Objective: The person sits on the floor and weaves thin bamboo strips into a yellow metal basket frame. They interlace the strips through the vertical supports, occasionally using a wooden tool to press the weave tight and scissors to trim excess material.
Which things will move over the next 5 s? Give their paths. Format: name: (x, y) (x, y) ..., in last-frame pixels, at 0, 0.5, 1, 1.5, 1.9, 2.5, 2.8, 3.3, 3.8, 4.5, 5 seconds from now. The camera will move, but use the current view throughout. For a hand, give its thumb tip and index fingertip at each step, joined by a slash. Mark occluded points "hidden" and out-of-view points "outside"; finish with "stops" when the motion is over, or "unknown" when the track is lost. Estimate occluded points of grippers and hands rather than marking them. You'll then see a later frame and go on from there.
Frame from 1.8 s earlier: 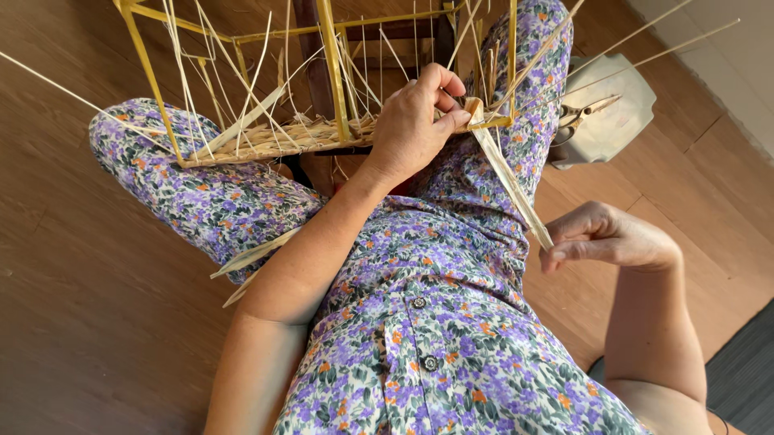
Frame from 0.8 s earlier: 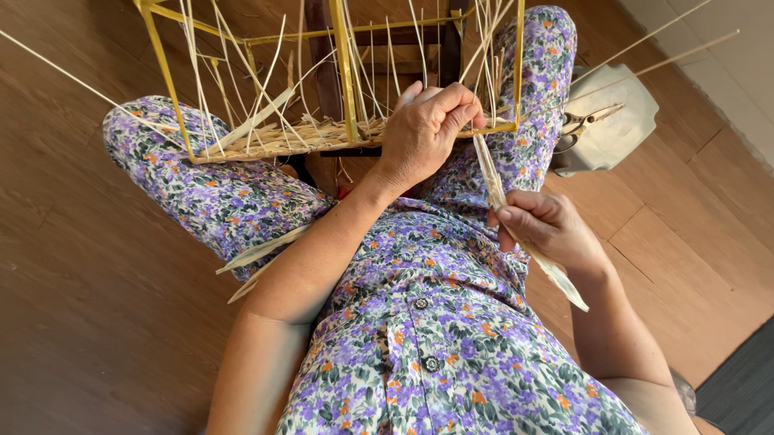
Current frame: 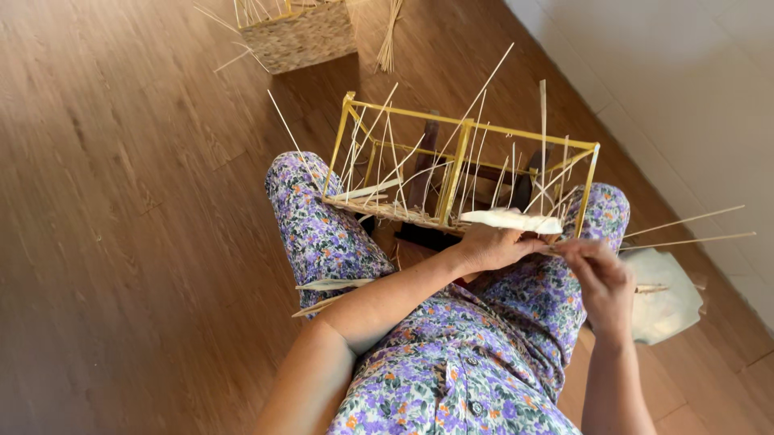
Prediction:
wide flat dried fiber strip: (532, 225) (593, 180) (581, 225) (596, 225) (576, 236) (575, 230) (578, 230) (576, 235) (571, 230) (565, 222) (557, 235)
left hand: (553, 247)/(549, 222) (564, 238)/(558, 231) (552, 260)/(543, 246) (549, 255)/(547, 236) (547, 261)/(550, 229) (547, 261)/(552, 226) (545, 261)/(548, 231) (542, 258)/(549, 234) (550, 256)/(543, 242) (552, 251)/(542, 245) (555, 259)/(547, 245)
right hand: (565, 255)/(565, 251) (575, 219)/(563, 201) (586, 217)/(579, 206) (600, 218)/(595, 205) (567, 240)/(562, 226) (565, 239)/(562, 228) (563, 240)/(562, 228) (557, 247)/(561, 233) (555, 246)/(559, 230) (552, 264)/(536, 265) (553, 289)/(546, 302)

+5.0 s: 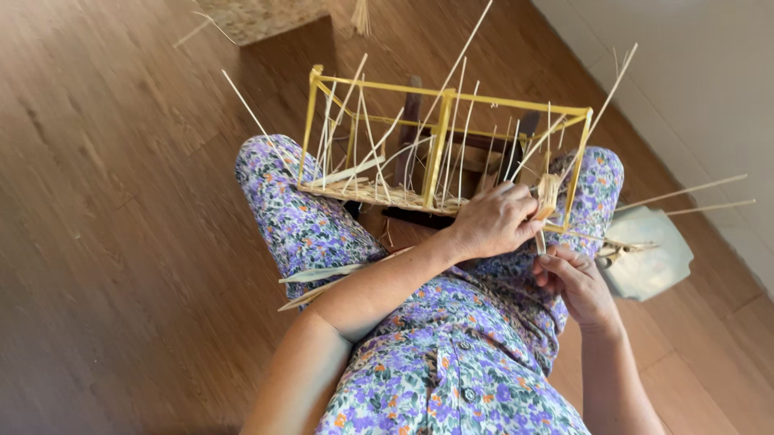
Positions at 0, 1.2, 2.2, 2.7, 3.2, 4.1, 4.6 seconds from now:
wide flat dried fiber strip: (545, 199) (530, 293) (565, 197) (567, 204) (561, 203) (541, 207) (548, 209)
yellow metal basket frame with partial weave: (438, 151) (421, 167) (431, 162) (419, 163) stops
left hand: (544, 225)/(536, 211) (530, 252)/(528, 234) (534, 234)/(522, 205) (541, 243)/(532, 223) (536, 241)/(529, 223) (529, 239)/(531, 207) (541, 233)/(533, 226)
right hand: (543, 255)/(537, 268) (540, 279)/(512, 290) (589, 186)/(589, 170) (579, 190)/(580, 181) (571, 185)/(568, 183) (551, 197)/(552, 188) (550, 251)/(555, 246)

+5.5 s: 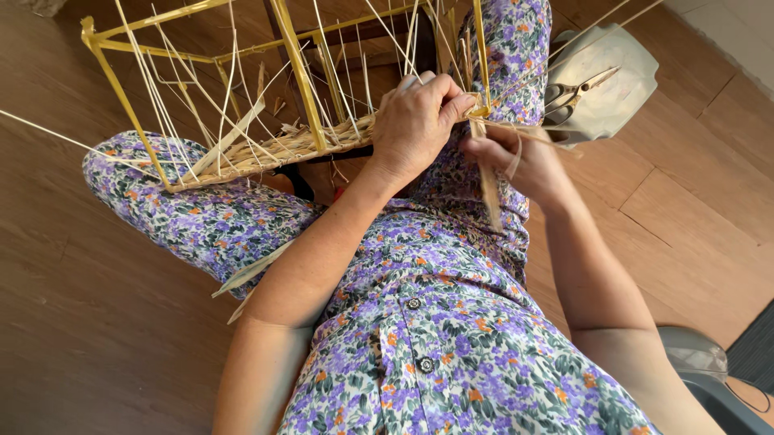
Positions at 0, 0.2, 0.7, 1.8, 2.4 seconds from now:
wide flat dried fiber strip: (486, 169) (503, 143) (521, 160) (525, 69) (523, 38)
yellow metal basket frame with partial weave: (305, 88) (308, 86) (307, 86) (319, 65) (326, 46)
left hand: (477, 99)/(456, 106) (476, 105)/(478, 91) (470, 104)/(466, 100) (484, 113)/(475, 100) (491, 94)/(482, 80)
right hand: (479, 141)/(475, 132) (501, 142)/(493, 148) (509, 134)/(495, 163) (484, 102)/(479, 88) (480, 56)/(474, 39)

